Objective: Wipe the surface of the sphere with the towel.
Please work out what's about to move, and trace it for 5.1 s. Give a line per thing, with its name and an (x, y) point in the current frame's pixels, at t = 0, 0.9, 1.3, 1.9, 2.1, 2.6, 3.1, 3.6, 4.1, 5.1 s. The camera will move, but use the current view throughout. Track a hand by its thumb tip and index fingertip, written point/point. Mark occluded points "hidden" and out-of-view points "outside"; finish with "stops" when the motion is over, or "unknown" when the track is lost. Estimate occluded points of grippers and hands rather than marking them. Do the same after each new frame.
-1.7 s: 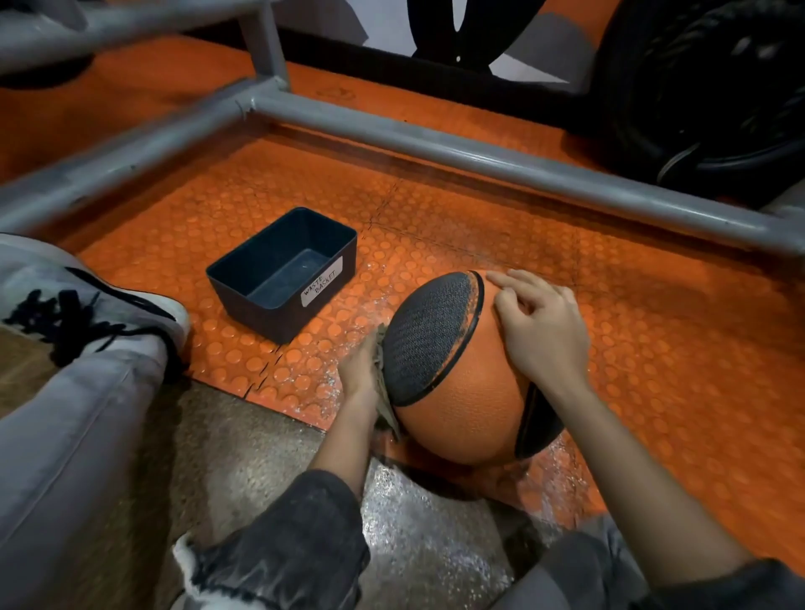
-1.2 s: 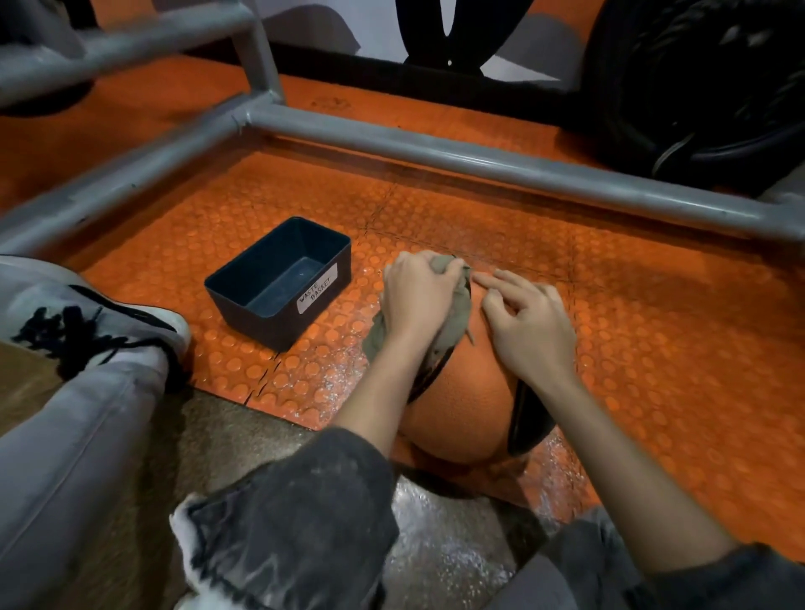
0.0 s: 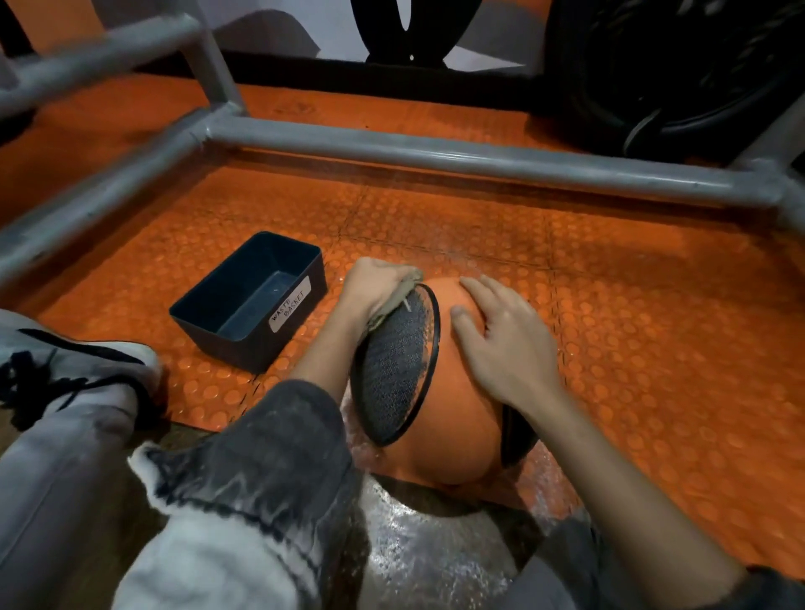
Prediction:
olive green towel: (394, 297) (369, 327) (410, 343) (351, 347) (388, 321) (378, 391) (363, 402) (429, 363) (465, 346) (526, 404)
left hand: (418, 267)/(411, 281) (386, 280)/(388, 286) (422, 280)/(428, 281) (381, 300)/(384, 310) (405, 265)/(410, 281) (356, 339)/(357, 336) (341, 347)/(343, 344) (410, 301)/(396, 285) (421, 270)/(428, 265) (424, 287)/(414, 274)
right hand: (457, 306)/(460, 277) (450, 303)/(446, 277) (457, 289)/(456, 269) (458, 304)/(455, 276) (462, 295)/(458, 269) (426, 283)/(428, 264) (455, 283)/(453, 264) (475, 264)/(450, 258) (468, 327)/(439, 281) (527, 354)/(523, 371)

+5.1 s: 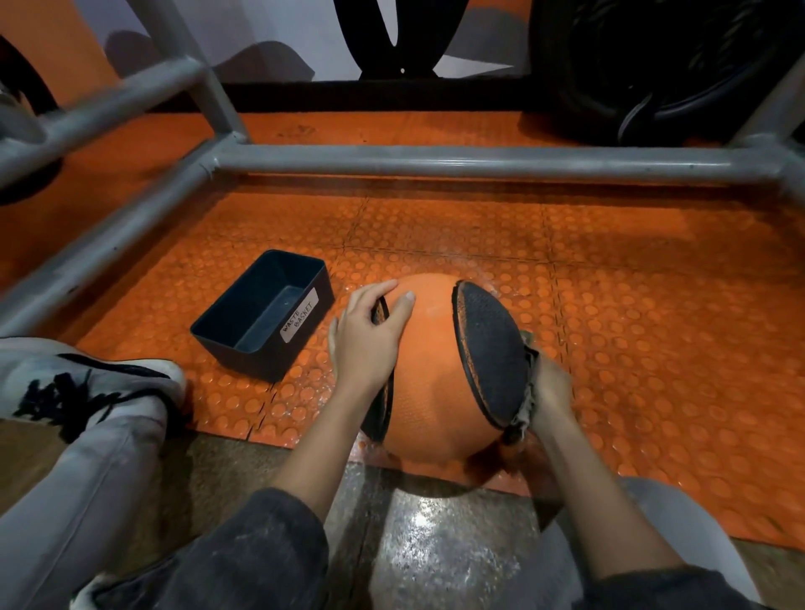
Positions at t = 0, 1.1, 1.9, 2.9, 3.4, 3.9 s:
orange and black medicine ball: (443, 367) (446, 352) (438, 343) (455, 361) stops
olive green towel: (526, 392) (509, 333) (462, 355) (501, 357) (533, 366) (531, 368)
left hand: (413, 288)/(406, 277) (441, 315)/(421, 259) (423, 291)/(425, 262) (442, 281)/(447, 263) (438, 287)/(436, 267) (439, 286)/(432, 267)
right hand: (524, 345)/(519, 361) (510, 295)/(504, 292) (467, 341)/(466, 339) (496, 295)/(492, 298) (534, 311)/(529, 312) (539, 319)/(531, 317)

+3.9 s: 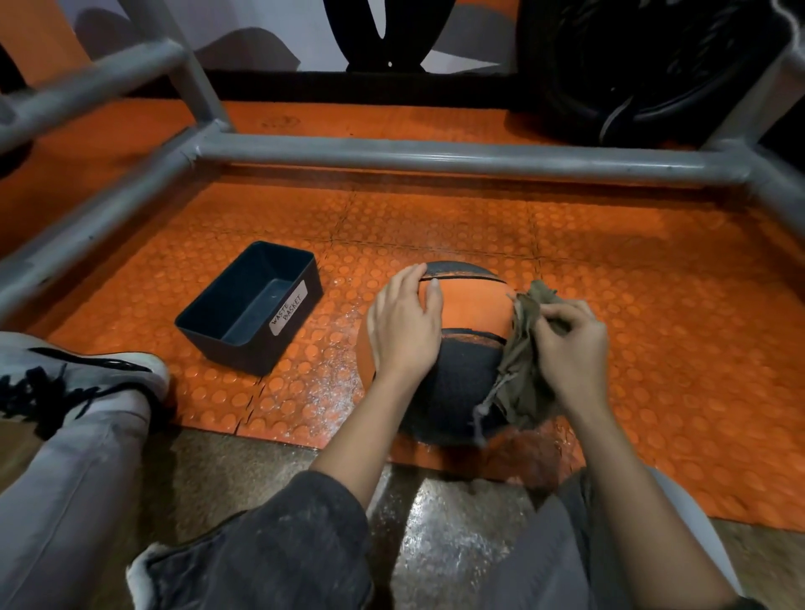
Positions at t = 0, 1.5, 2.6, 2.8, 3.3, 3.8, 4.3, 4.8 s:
orange and black medicine ball: (450, 355) (443, 347) (448, 351) (445, 349) (436, 345) (431, 342) (446, 340) (450, 339)
olive green towel: (522, 360) (519, 326) (478, 308) (525, 329) (485, 337) (484, 346) (518, 375) (519, 370)
left hand: (434, 278)/(426, 260) (400, 274)/(400, 258) (425, 282)/(417, 263) (416, 283)/(409, 264) (399, 275)/(393, 259) (395, 270)/(383, 257) (419, 263)/(402, 250) (426, 261)/(406, 249)
right hand: (530, 311)/(523, 310) (514, 290)/(511, 300) (463, 257)/(462, 265) (520, 296)/(510, 308) (491, 283)/(483, 288) (499, 286)/(491, 294) (536, 353)/(536, 337) (539, 342)/(535, 328)

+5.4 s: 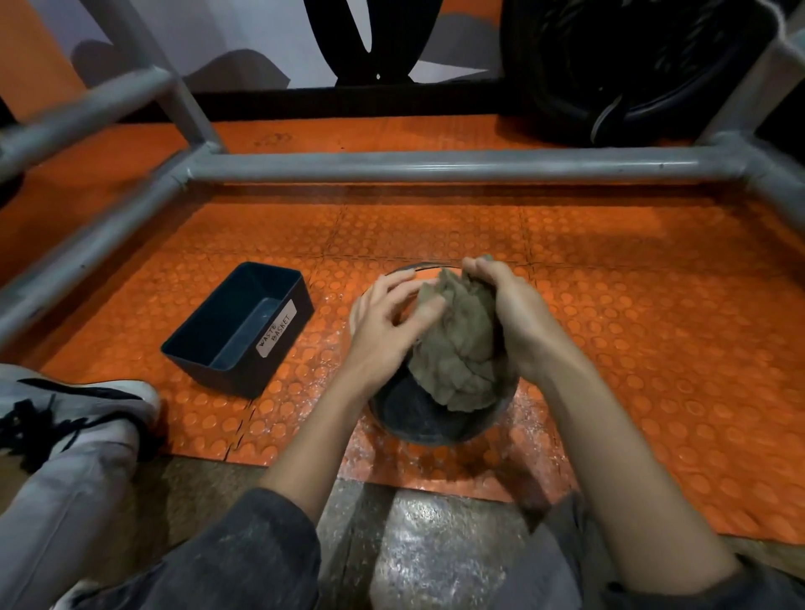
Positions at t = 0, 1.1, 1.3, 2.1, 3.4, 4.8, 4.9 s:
orange and black medicine ball: (440, 357) (422, 362) (419, 369) (411, 358) (420, 354) (430, 363) (428, 363)
olive green towel: (458, 342) (415, 374) (379, 375) (346, 379) (382, 381) (397, 356) (393, 346)
left hand: (451, 297)/(446, 280) (428, 382)/(404, 359) (364, 356)/(347, 337) (331, 352)/(325, 344) (366, 358)/(358, 353) (394, 311)/(403, 317) (390, 295)/(394, 299)
right hand: (464, 250)/(452, 269) (391, 266)/(382, 244) (359, 329)/(347, 291) (351, 320)/(375, 267) (365, 287)/(385, 260) (415, 272)/(418, 262) (411, 273)/(409, 263)

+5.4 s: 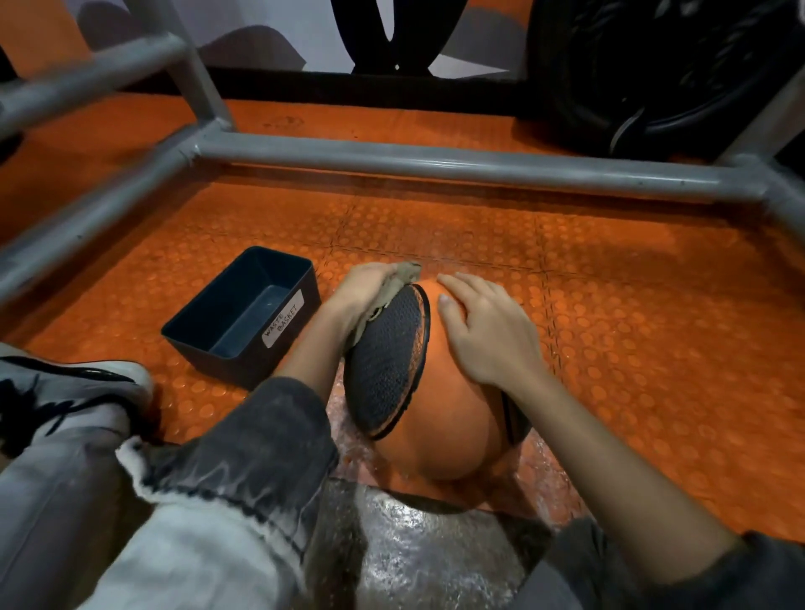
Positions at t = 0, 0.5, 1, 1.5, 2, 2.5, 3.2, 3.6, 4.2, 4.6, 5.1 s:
olive green towel: (385, 297) (409, 378) (386, 281) (344, 353) (431, 409) (362, 351) (367, 327) (355, 336) (401, 396) (338, 337) (338, 361)
left hand: (402, 265)/(409, 269) (396, 337)/(400, 330) (395, 259)/(386, 268) (344, 312)/(360, 322) (422, 391)/(403, 381) (346, 316)/(353, 315) (364, 279)/(369, 289) (354, 294)/(358, 305) (395, 380)/(370, 370) (338, 317)/(346, 300) (332, 352)/(333, 334)
right hand: (440, 291)/(437, 270) (422, 270)/(414, 263) (424, 275)/(419, 260) (439, 269)/(440, 256) (444, 270)/(442, 259) (454, 267)/(453, 255) (441, 271)/(441, 257) (396, 313)/(404, 272) (384, 289)/(413, 264) (397, 336)/(377, 281) (376, 313)/(380, 278)

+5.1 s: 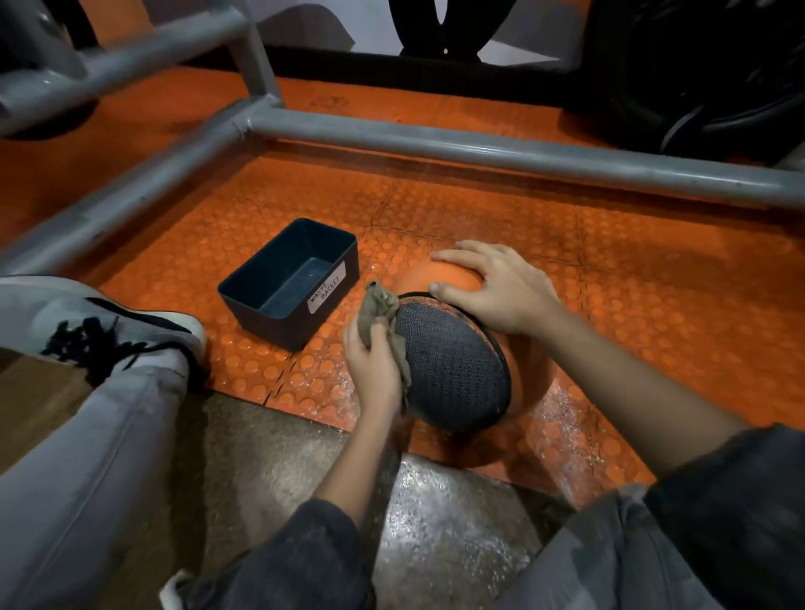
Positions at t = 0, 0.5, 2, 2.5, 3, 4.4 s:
olive green towel: (384, 327) (456, 365) (408, 306) (351, 282) (395, 311) (388, 312)
left hand: (378, 318)/(382, 301) (458, 359)/(446, 334) (409, 267)/(412, 272) (335, 254)/(322, 249) (412, 273)/(417, 266) (405, 265)/(409, 265)
right hand: (426, 283)/(430, 252) (445, 258)/(464, 239) (434, 262)/(448, 243) (439, 271)/(452, 249) (446, 264)/(460, 247) (436, 264)/(447, 246)

